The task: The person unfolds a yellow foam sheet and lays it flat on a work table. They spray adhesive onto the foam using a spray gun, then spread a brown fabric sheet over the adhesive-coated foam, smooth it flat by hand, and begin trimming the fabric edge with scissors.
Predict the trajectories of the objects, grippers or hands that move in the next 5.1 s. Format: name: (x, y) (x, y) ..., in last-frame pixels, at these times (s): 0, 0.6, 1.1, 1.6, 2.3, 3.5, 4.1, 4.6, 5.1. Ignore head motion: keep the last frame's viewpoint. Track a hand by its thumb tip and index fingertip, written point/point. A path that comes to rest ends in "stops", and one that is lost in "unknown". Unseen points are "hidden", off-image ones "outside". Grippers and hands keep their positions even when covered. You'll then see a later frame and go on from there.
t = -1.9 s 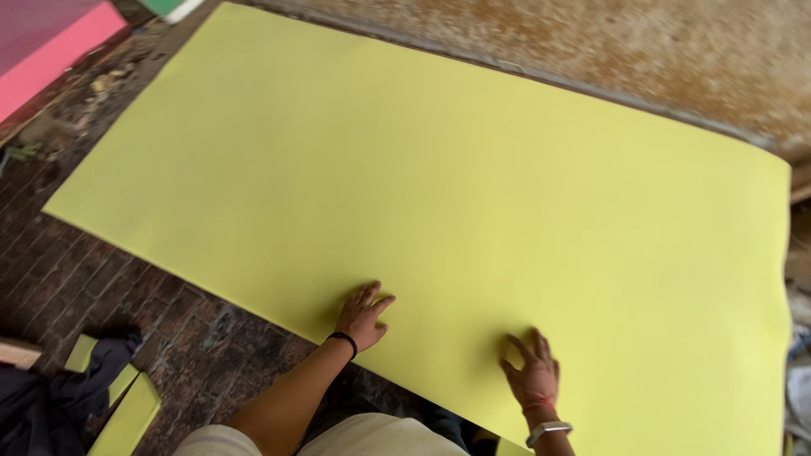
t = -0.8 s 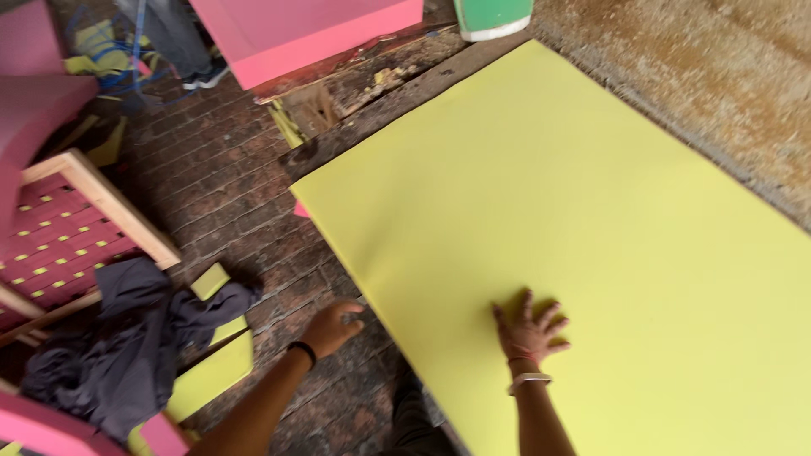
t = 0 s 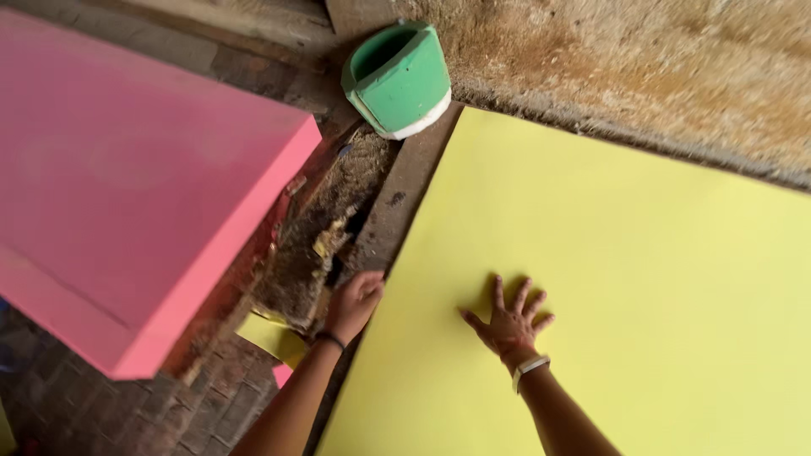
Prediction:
green foam container with white base: (398, 82) (402, 84) (382, 152) outside outside outside stops
left hand: (382, 288)/(379, 274) (394, 129)/(367, 84) (338, 203)/(318, 196) outside outside outside outside outside outside
right hand: (456, 309)/(493, 269) (414, 302)/(465, 260) (420, 290)/(471, 247) (379, 312)/(398, 267) outside outside outside outside outside

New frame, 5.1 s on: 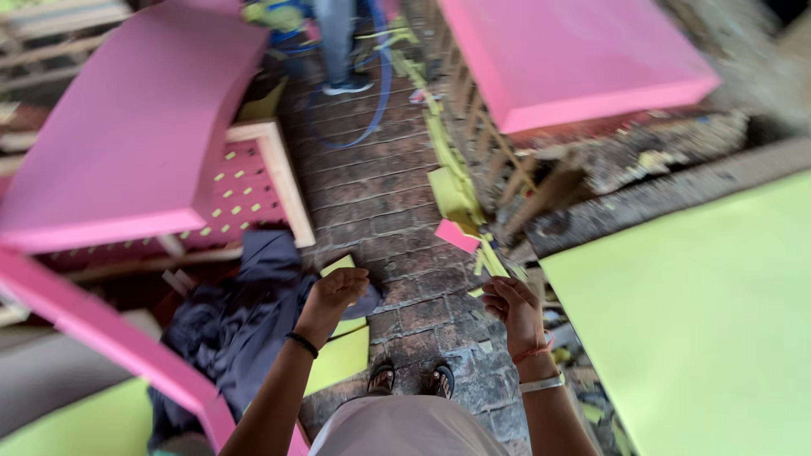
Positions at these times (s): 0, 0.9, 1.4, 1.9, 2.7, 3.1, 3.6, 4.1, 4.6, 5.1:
large yellow foam sheet: (710, 323) (710, 323) (710, 323) outside outside outside outside outside outside outside
left hand: (360, 287)/(364, 276) (503, 309)/(506, 305) (565, 294)/(564, 289) (609, 280)/(600, 254) (647, 270)/(639, 264) (640, 241)/(632, 236) (580, 257)/(579, 239) (540, 263)/(541, 238) (562, 299)/(568, 286) (590, 303)/(603, 278)
right hand: (501, 282)/(493, 279) (671, 448)/(663, 439) (723, 388)/(714, 379) (714, 345)/(707, 340) (652, 382)/(664, 391) (636, 365)/(665, 378) (614, 401)/(648, 408) (608, 425)/(640, 412) (601, 432)/(639, 410) (598, 443)/(639, 418)

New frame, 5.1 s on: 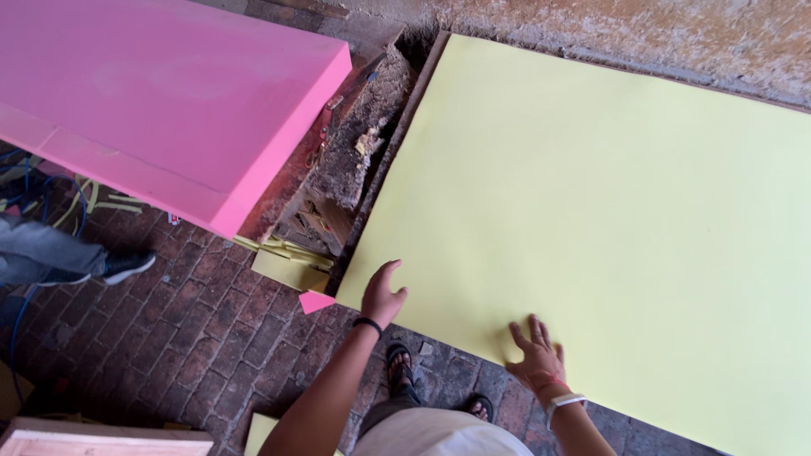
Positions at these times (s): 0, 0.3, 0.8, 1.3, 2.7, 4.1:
left hand: (406, 287)/(398, 259) (429, 318)/(405, 254) (421, 300)/(408, 262) (342, 158)/(320, 144) (373, 279)/(363, 256) (346, 271)/(343, 260)
right hand: (506, 370)/(511, 322) (512, 360)/(518, 329) (497, 322)/(523, 308) (416, 288)/(473, 246) (412, 275)/(464, 233) (449, 300)/(460, 259)

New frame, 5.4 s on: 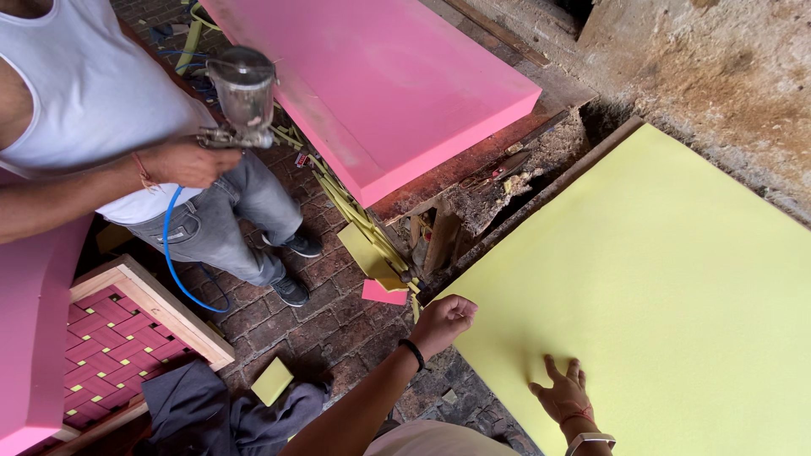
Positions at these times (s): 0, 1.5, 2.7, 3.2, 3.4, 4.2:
left hand: (471, 320)/(473, 312) (485, 333)/(487, 324) (485, 336)/(488, 328) (486, 340)/(488, 332) (489, 341)/(491, 333) (497, 341)/(500, 333)

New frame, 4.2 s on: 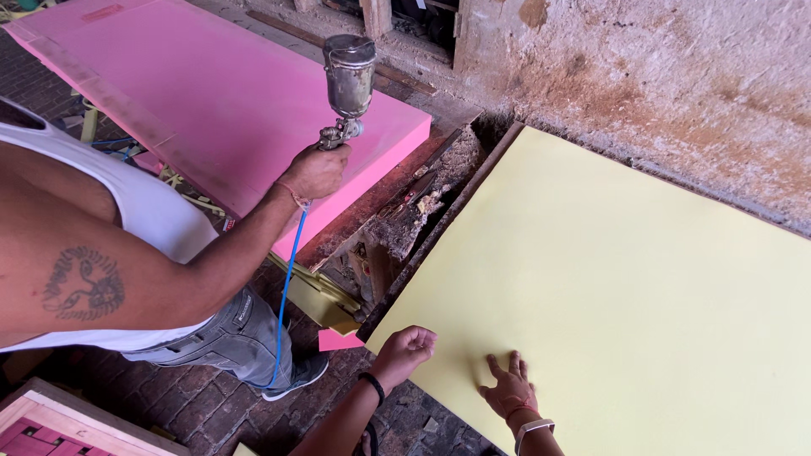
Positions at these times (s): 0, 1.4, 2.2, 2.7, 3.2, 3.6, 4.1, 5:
left hand: (432, 349)/(434, 341) (435, 346)/(435, 336) (422, 352)/(425, 331) (416, 345)/(421, 333) (375, 339)/(380, 328) (393, 350)/(398, 340) (426, 354)/(431, 345) (425, 358)/(427, 349)

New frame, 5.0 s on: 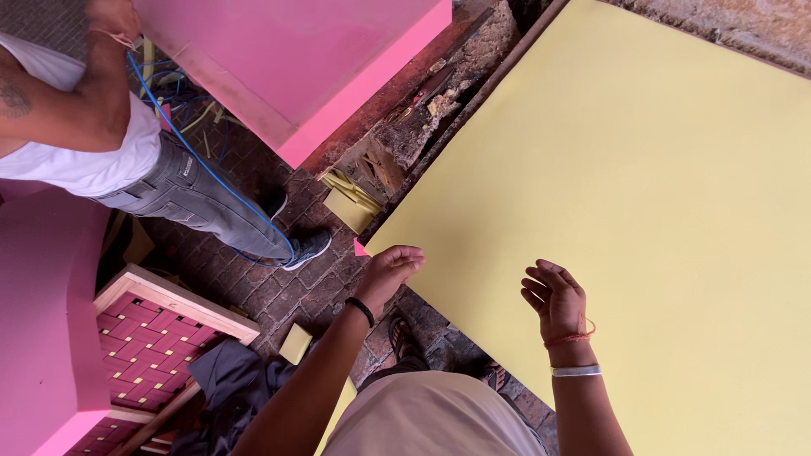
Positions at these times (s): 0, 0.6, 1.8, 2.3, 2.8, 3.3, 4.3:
left hand: (416, 263)/(420, 255) (417, 227)/(423, 217) (418, 234)/(416, 203) (418, 241)/(394, 239) (473, 250)/(510, 278) (506, 286)/(530, 275) (571, 313)/(560, 282)
right hand: (544, 270)/(539, 265) (535, 252)/(532, 247) (474, 265)/(506, 252) (514, 282)/(536, 294) (420, 294)/(474, 232) (679, 330)/(596, 243) (643, 309)/(557, 292)

